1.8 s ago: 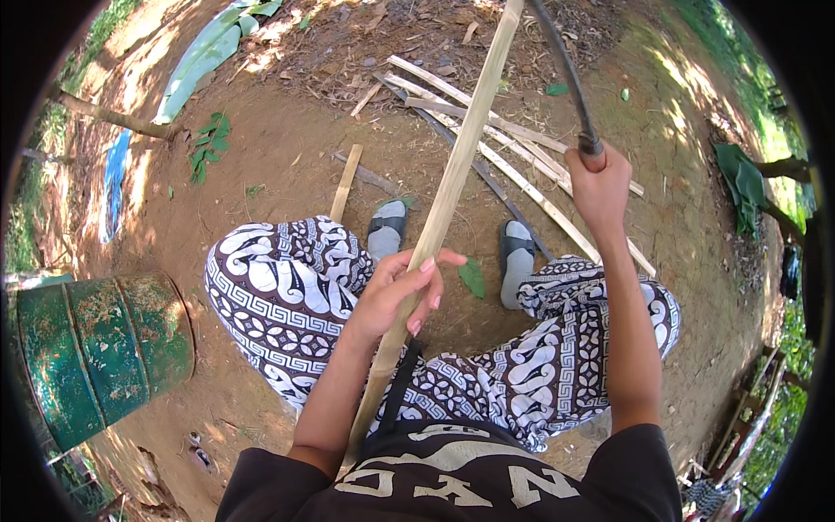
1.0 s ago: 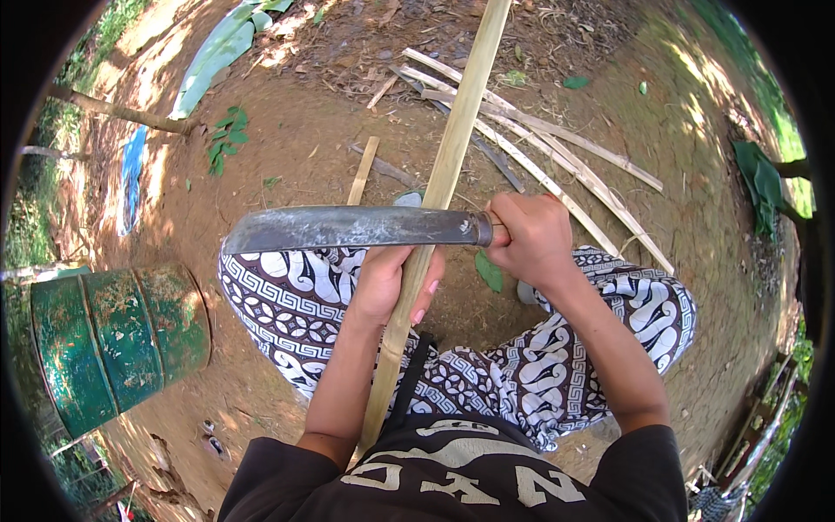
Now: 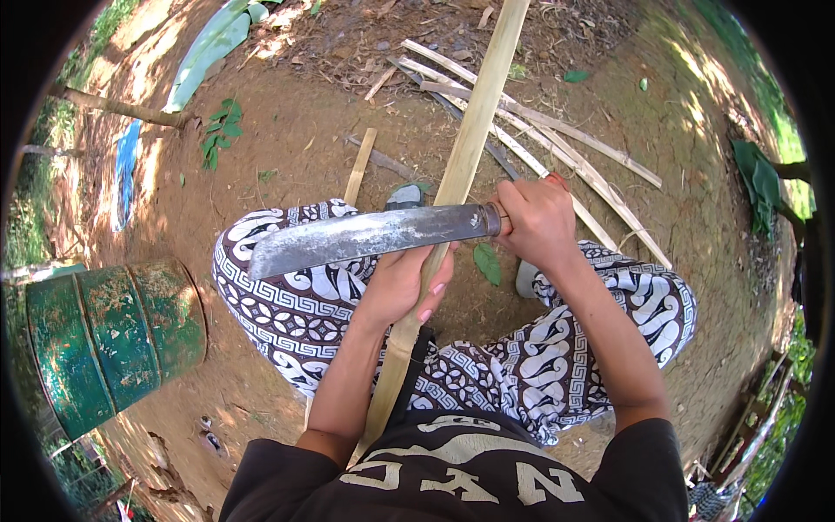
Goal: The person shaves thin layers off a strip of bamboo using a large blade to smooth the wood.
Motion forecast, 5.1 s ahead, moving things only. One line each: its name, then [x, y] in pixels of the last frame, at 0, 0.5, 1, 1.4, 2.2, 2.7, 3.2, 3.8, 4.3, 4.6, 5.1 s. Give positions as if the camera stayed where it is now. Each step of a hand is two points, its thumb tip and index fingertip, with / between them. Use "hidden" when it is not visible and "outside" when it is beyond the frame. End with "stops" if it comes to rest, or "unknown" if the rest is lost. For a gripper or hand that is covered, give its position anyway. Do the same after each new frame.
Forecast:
machete with wooden handle: [404, 228] [398, 230] [383, 245] [405, 233] [562, 55] [387, 244] [410, 210] [430, 134] [413, 213] [448, 136] [445, 127]
left hand: [427, 223]/[452, 246] [425, 223]/[453, 243] [411, 225]/[438, 260] [422, 226]/[433, 262] [426, 234]/[426, 271] [418, 226]/[432, 261] [434, 227]/[433, 259] [430, 231]/[431, 267] [432, 236]/[430, 273] [423, 234]/[422, 274] [433, 234]/[432, 270]
right hand: [500, 206]/[512, 204] [501, 219]/[510, 212] [483, 235]/[500, 223] [501, 202]/[514, 201] [601, 126]/[609, 140] [484, 215]/[499, 213] [506, 194]/[522, 198] [539, 172]/[551, 173] [509, 194]/[525, 193] [553, 165]/[562, 166] [553, 155]/[560, 160]

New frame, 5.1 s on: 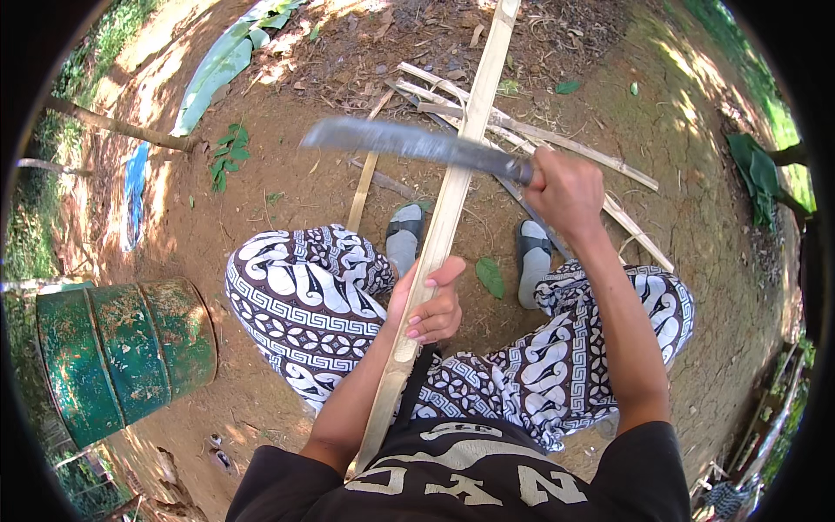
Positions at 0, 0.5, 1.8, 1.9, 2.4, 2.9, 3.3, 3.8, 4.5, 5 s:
long bamboo strip: [447, 213] [454, 223] [448, 213] [446, 213] [442, 222] [454, 214] [441, 234] [448, 222] [447, 227] [449, 220]
machete with wooden handle: [437, 149] [461, 197] [407, 247] [404, 245] [447, 146] [406, 231] [408, 214] [510, 89] [427, 206] [452, 163]
left hand: [430, 250]/[430, 284] [430, 265]/[429, 301] [464, 270]/[459, 265] [462, 268]/[456, 263] [458, 271]/[450, 257] [464, 265]/[463, 256] [459, 261]/[456, 257] [461, 266]/[459, 261] [463, 263]/[458, 262] [461, 257]/[456, 260]
right hand: [540, 168]/[547, 173] [564, 155]/[572, 162] [487, 240]/[502, 229] [485, 236]/[500, 225] [542, 170]/[549, 173] [497, 228]/[504, 222] [490, 214]/[505, 209] [561, 150]/[569, 156] [508, 201]/[520, 198] [535, 178]/[543, 176]

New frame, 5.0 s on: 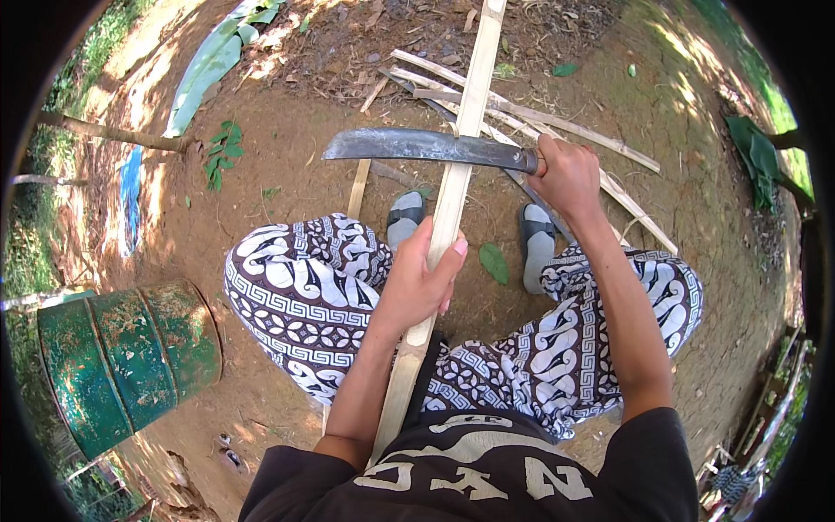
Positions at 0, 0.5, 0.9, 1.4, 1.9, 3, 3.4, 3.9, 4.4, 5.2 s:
long bamboo strip: [450, 206] [442, 205] [450, 208] [457, 204] [457, 208] [467, 207] [464, 203] [487, 210] [483, 210] [479, 195]
machete with wooden handle: [450, 149] [456, 120] [535, 46] [438, 144] [432, 183] [491, 86] [470, 116] [539, 73] [476, 138] [545, 91]
left hand: [464, 245]/[459, 248] [461, 244]/[457, 244] [465, 254]/[462, 253] [468, 252]/[466, 252] [468, 254]/[464, 255] [469, 265]/[470, 262] [465, 275]/[464, 272] [482, 279]/[481, 278] [470, 284]/[474, 281] [464, 272]/[478, 266]
right hand: [536, 162]/[545, 159] [544, 158]/[549, 156] [576, 125]/[580, 129] [526, 168]/[535, 165] [525, 161]/[534, 160] [559, 134]/[564, 136] [552, 130]/[559, 135] [583, 115]/[591, 123] [552, 144]/[562, 145] [595, 131]/[601, 142]

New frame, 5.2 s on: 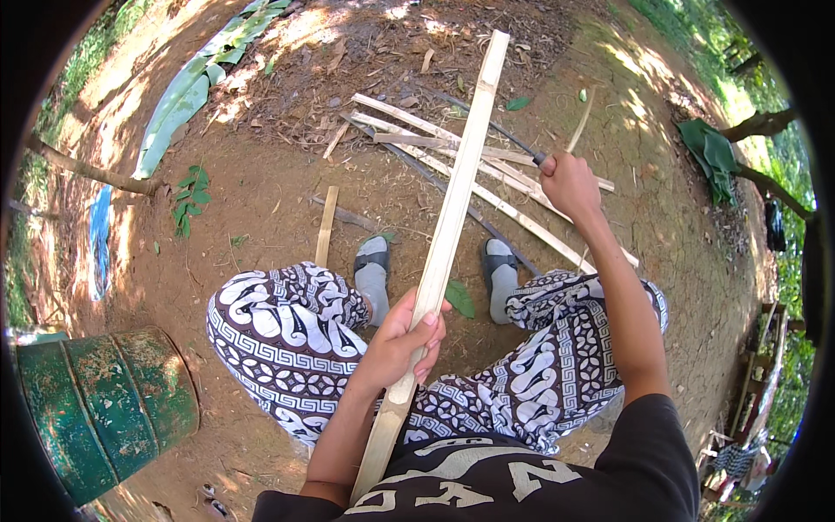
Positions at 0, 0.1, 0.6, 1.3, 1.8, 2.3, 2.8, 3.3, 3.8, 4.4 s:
long bamboo strip: [446, 238] [436, 237] [408, 249] [340, 147] [384, 93] [510, 132] [516, 137] [429, 212] [444, 237] [428, 222]
machete with wooden handle: [502, 130] [507, 140] [524, 86] [514, 58] [547, 38] [557, 51] [602, 51] [397, 202] [434, 162] [412, 185]
left hand: [437, 310]/[449, 303] [431, 306]/[443, 298] [402, 272]/[423, 274] [296, 149]/[295, 142] [400, 10]/[478, 2] [537, 53]/[579, 19] [546, 179]/[521, 165] [436, 245]/[444, 262] [440, 258]/[452, 280] [425, 267]/[436, 289]
right hand: [550, 165]/[557, 173] [549, 177]/[557, 184] [532, 159]/[549, 172] [533, 135]/[556, 161] [528, 129]/[533, 149] [502, 134]/[510, 144] [560, 106]/[572, 143] [492, 217]/[502, 216] [513, 189]/[519, 185] [503, 198]/[510, 195]

